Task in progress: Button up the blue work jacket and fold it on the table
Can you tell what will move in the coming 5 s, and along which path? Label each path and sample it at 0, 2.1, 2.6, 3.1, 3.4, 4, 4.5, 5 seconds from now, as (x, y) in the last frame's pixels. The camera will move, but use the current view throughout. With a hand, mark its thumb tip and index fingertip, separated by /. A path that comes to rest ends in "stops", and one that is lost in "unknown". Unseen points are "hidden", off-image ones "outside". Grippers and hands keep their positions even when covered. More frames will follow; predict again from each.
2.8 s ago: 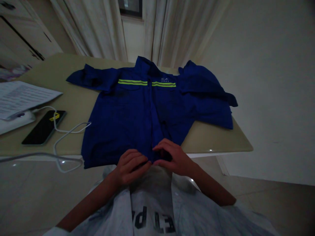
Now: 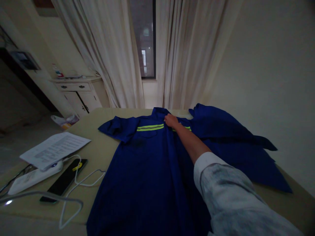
blue work jacket with reflective stripes: (160, 167) (160, 169) (157, 163) (159, 164) (159, 164) (157, 163) (158, 158) (158, 157)

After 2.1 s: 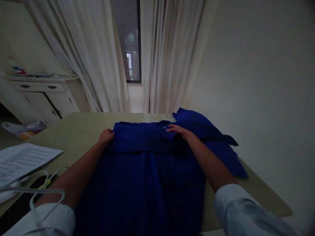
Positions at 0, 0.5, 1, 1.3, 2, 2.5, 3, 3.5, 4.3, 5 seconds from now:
blue work jacket with reflective stripes: (147, 174) (143, 167) (146, 169) (145, 169) (143, 168) (144, 162) (143, 161) (143, 165) (147, 179) (145, 141)
left hand: (115, 133)/(113, 133) (135, 130)/(135, 126) (164, 136)/(164, 131) (137, 121)/(145, 121) (113, 128)/(108, 128) (115, 118)/(109, 114) (154, 184)/(154, 176) (139, 207)/(146, 184) outside/(102, 222) (114, 124)/(97, 118)

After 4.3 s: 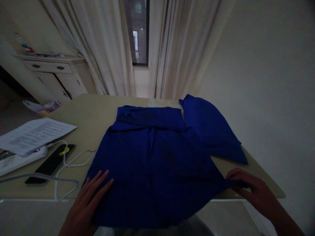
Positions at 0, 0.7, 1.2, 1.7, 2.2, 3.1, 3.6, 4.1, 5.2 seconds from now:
blue work jacket with reflective stripes: (150, 154) (150, 123) (145, 124) (143, 125) (151, 152) (199, 123) (210, 126) (207, 125) (146, 111)
plain blue folded work garment: (212, 128) (212, 128) (212, 128) (212, 128) (212, 128) (212, 128) (212, 128) (214, 152) (144, 125)
left hand: (100, 203)/(113, 181) (121, 105)/(105, 98) (119, 107)/(115, 109) (122, 104)/(122, 108) (122, 155)/(116, 149) (180, 129)/(172, 130) (205, 140)/(195, 131) (197, 135)/(186, 128) (156, 128)/(157, 114)
right hand: (228, 183)/(229, 183) (188, 102)/(192, 100) (177, 127)/(182, 122) (174, 132)/(190, 124) (171, 119)/(184, 112) (215, 118)/(225, 116) (230, 134)/(236, 137) (226, 136)/(235, 136) (181, 123)/(189, 119)

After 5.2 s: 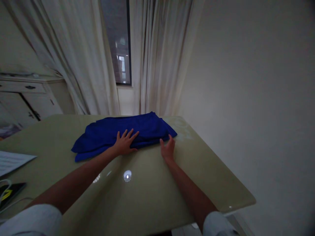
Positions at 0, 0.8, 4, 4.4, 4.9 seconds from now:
blue work jacket with reflective stripes: (125, 130) (99, 118) (143, 170) (140, 171) (141, 168)
plain blue folded work garment: (121, 146) (83, 128) (89, 126) stops
right hand: (161, 139)/(169, 134) (126, 136)/(131, 125) (174, 128)/(182, 118) (154, 137)/(159, 127) (142, 140)/(150, 128)

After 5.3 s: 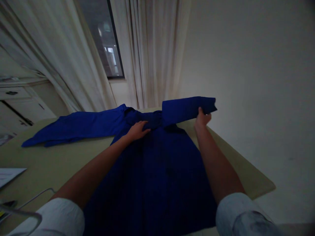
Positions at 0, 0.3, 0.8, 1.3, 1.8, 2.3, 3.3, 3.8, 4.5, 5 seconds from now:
blue work jacket with reflective stripes: (150, 167) (147, 165) (154, 163) (144, 165) (149, 166) (148, 169) (151, 161) (154, 160) (152, 161) (152, 163)
left hand: (150, 128)/(148, 121) (120, 123)/(118, 117) (151, 126)/(151, 125) (100, 106)/(102, 106) (149, 135)/(151, 132) (157, 150)/(161, 148) (144, 124)/(145, 121) (141, 125)/(142, 117) stops

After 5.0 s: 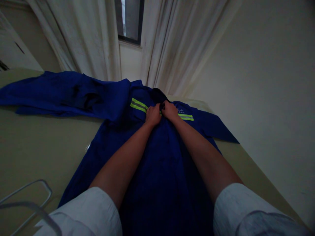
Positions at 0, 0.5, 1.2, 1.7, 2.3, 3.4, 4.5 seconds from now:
left hand: (158, 113)/(160, 105) (158, 112)/(160, 106) (157, 112)/(160, 106) (157, 112)/(161, 107) (158, 112)/(161, 107) (158, 112)/(161, 107) (165, 114)/(164, 112)
right hand: (163, 109)/(163, 105) (163, 108)/(163, 106) (163, 108)/(163, 105) (164, 108)/(162, 104) (164, 109)/(161, 104) (164, 108)/(160, 104) (170, 136)/(171, 134)

